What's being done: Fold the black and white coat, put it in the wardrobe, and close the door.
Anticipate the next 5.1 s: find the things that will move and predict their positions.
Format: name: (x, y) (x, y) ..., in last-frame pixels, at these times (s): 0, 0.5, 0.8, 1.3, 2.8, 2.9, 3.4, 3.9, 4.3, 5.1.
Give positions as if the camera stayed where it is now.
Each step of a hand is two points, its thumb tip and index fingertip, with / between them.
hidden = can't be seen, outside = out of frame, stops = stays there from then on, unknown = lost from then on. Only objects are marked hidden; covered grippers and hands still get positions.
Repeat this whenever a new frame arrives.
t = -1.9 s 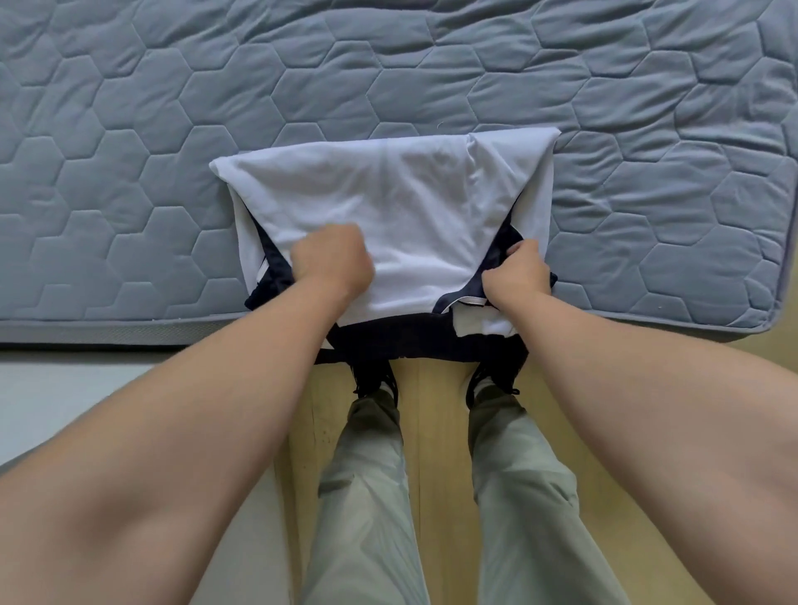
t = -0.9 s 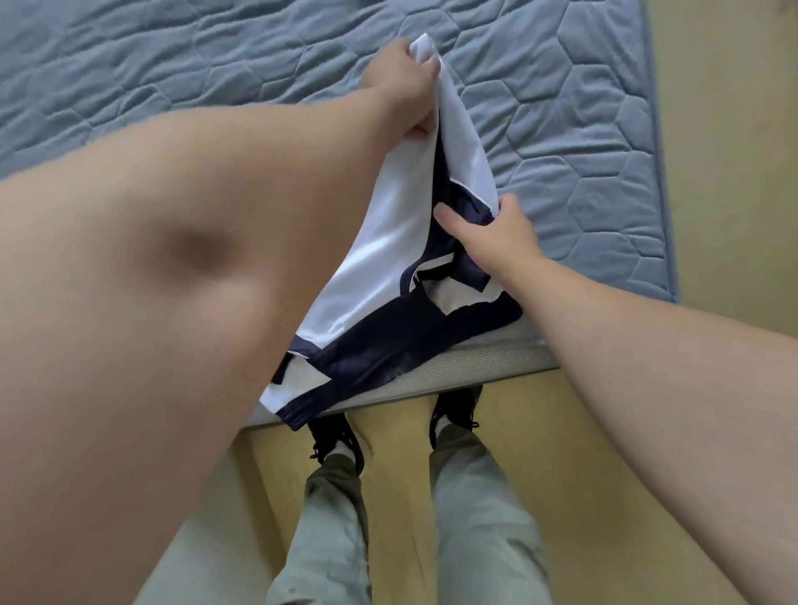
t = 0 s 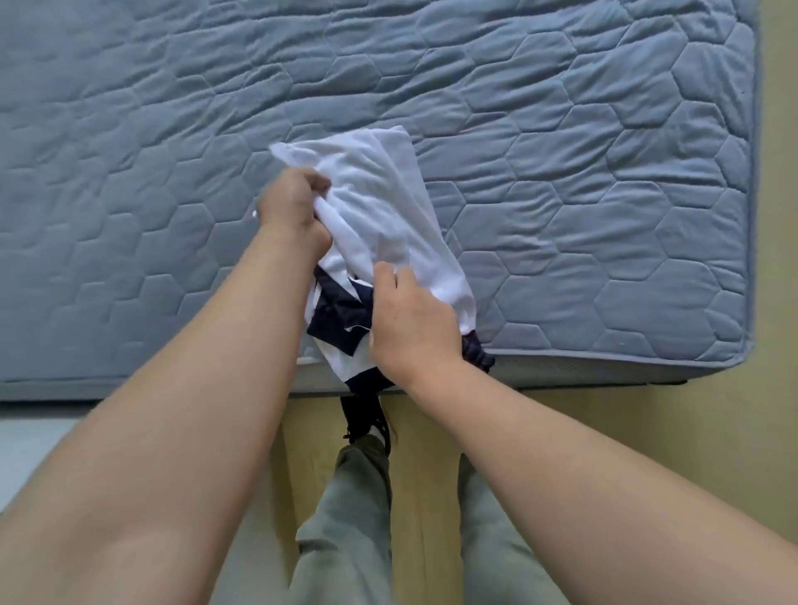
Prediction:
black and white coat: (380, 237) (340, 272) (348, 275) (345, 285) hidden hidden hidden hidden hidden hidden
left hand: (331, 193)/(331, 182) (279, 244)/(264, 245) (332, 308)/(329, 302) (331, 331)/(335, 313) unknown
right hand: (390, 322)/(384, 274) (354, 301)/(364, 282) (399, 269)/(434, 274) (380, 299)/(387, 287) unknown

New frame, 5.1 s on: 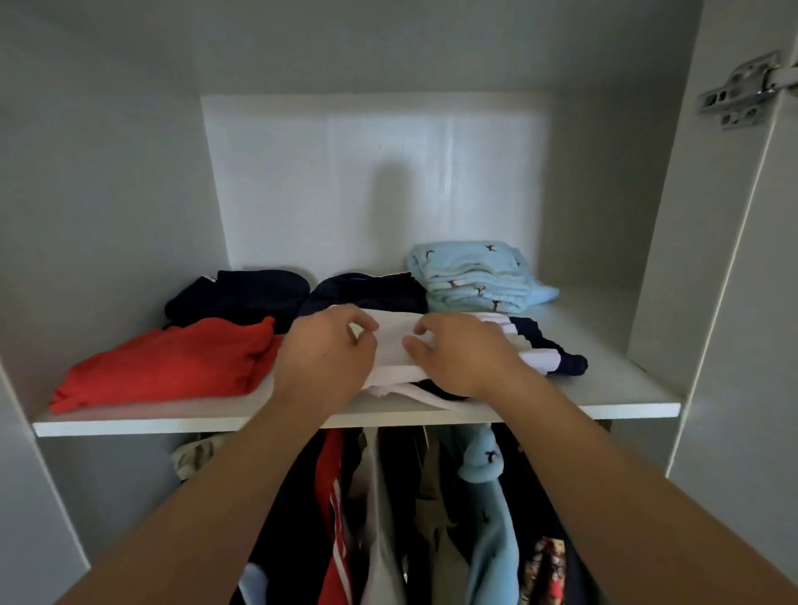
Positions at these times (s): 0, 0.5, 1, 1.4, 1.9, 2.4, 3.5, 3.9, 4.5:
black and white coat: (405, 349) (377, 367) (384, 371) stops
folded navy garment: (368, 292) (368, 292) (368, 292) (366, 295) (362, 294) (318, 244) (258, 267) (263, 274) (263, 274)
left hand: (362, 328)/(372, 324) (361, 329)/(344, 329) (318, 306)/(315, 315) (304, 332)/(326, 334) (331, 298)/(336, 305) (281, 237)/(294, 226) (224, 315)/(234, 299) (289, 271)/(290, 268) (445, 304)/(453, 285)
right hand: (408, 334)/(416, 328) (389, 337)/(397, 339) (415, 312)/(415, 319) (405, 291)/(431, 285) (385, 292)/(391, 296) (352, 238)/(353, 236) (290, 285)/(311, 298) (364, 262)/(385, 264) (474, 277)/(477, 282)

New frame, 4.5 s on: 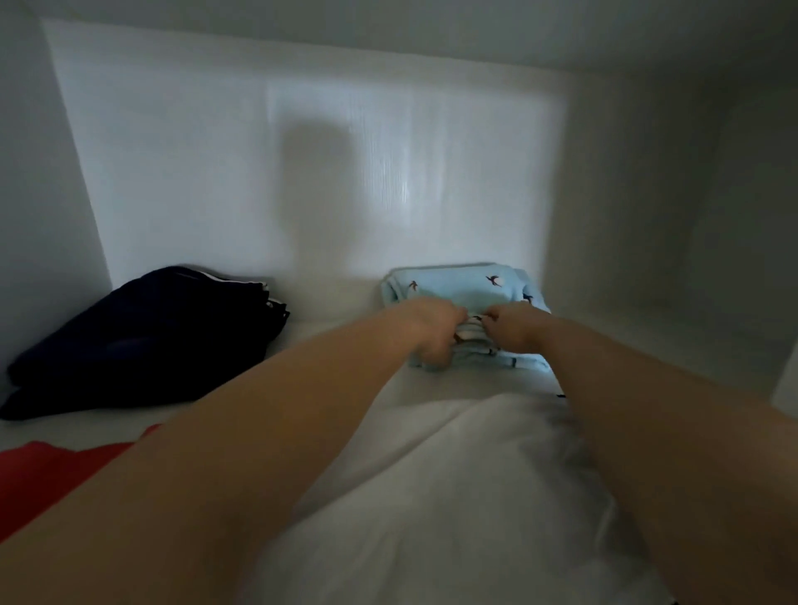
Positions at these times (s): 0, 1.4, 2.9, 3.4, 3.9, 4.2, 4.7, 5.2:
black and white coat: (461, 511) (463, 456) (466, 447) (402, 471) (391, 470) (395, 467) (359, 487) (372, 472)
folded light blue patterned garment: (468, 309) (459, 430) stops
left hand: (450, 361)/(457, 328) outside/(438, 502) (513, 489)/(460, 436) (352, 460)/(365, 449) (393, 394)/(395, 413) (357, 473)/(365, 441) (260, 428)/(254, 352) (336, 430)/(304, 393)
right hand: (486, 317)/(485, 321) (560, 458)/(579, 450) (605, 356)/(608, 371) (376, 426)/(360, 379) (445, 340)/(444, 325) (393, 383)/(393, 344) (362, 420)/(303, 419) (383, 393)/(381, 419)

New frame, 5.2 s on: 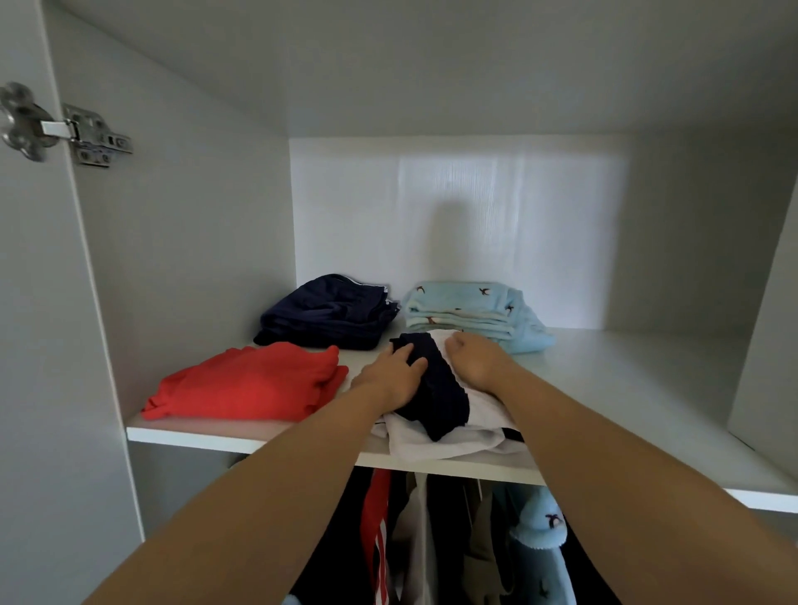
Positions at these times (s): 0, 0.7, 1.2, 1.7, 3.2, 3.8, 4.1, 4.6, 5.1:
black and white coat: (443, 399) (433, 399) (435, 399) (378, 327) (261, 353) (277, 344) (277, 344) (277, 344) hidden
white wardrobe door with black knob: (52, 362) (52, 362) (52, 362) (52, 362) (52, 362) (52, 362) outside hidden hidden
left hand: (423, 359)/(407, 343) (408, 357)/(369, 336) (413, 374)/(390, 388) (357, 287)/(362, 293) (202, 379)/(229, 335) outside unknown
right hand: (451, 340)/(449, 359) (439, 352)/(458, 357) (448, 379)/(460, 357) (404, 308)/(404, 297) (281, 318)/(272, 328) outside outside unknown

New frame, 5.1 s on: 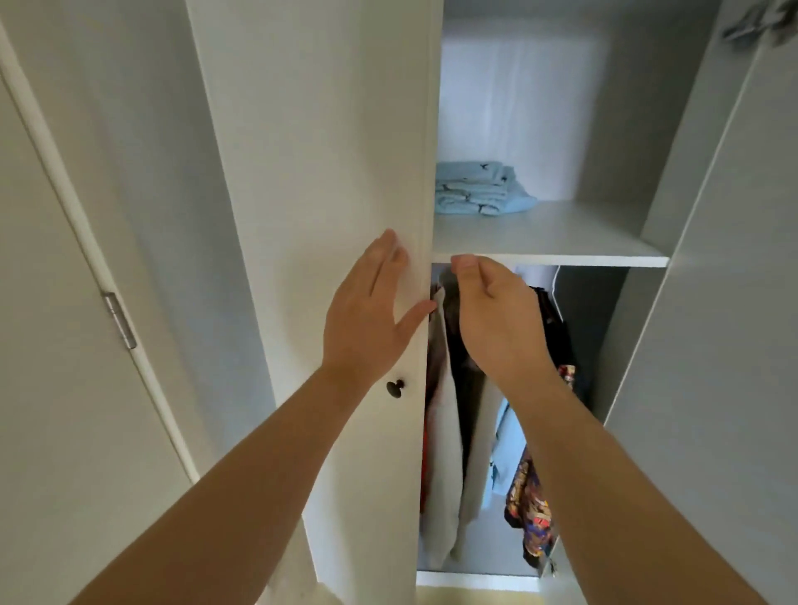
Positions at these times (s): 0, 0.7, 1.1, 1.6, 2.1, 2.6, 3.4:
white wardrobe door with black knob: (330, 274) (357, 246) (495, 271) stops
white wardrobe door with black knob: (723, 349) (723, 349) (723, 349) outside (780, 310) (592, 262) (585, 262)
left hand: (426, 296)/(396, 253) (418, 282)/(429, 235) (497, 303)/(514, 263) (765, 391)/outside (633, 331)/(661, 328) (446, 300)/(457, 271) (427, 302)/(440, 261)
right hand: (471, 257)/(453, 281) (537, 267)/(523, 299) (666, 286)/(654, 295) outside (797, 331)/(764, 355) (542, 278)/(542, 240) (518, 279)/(507, 234)

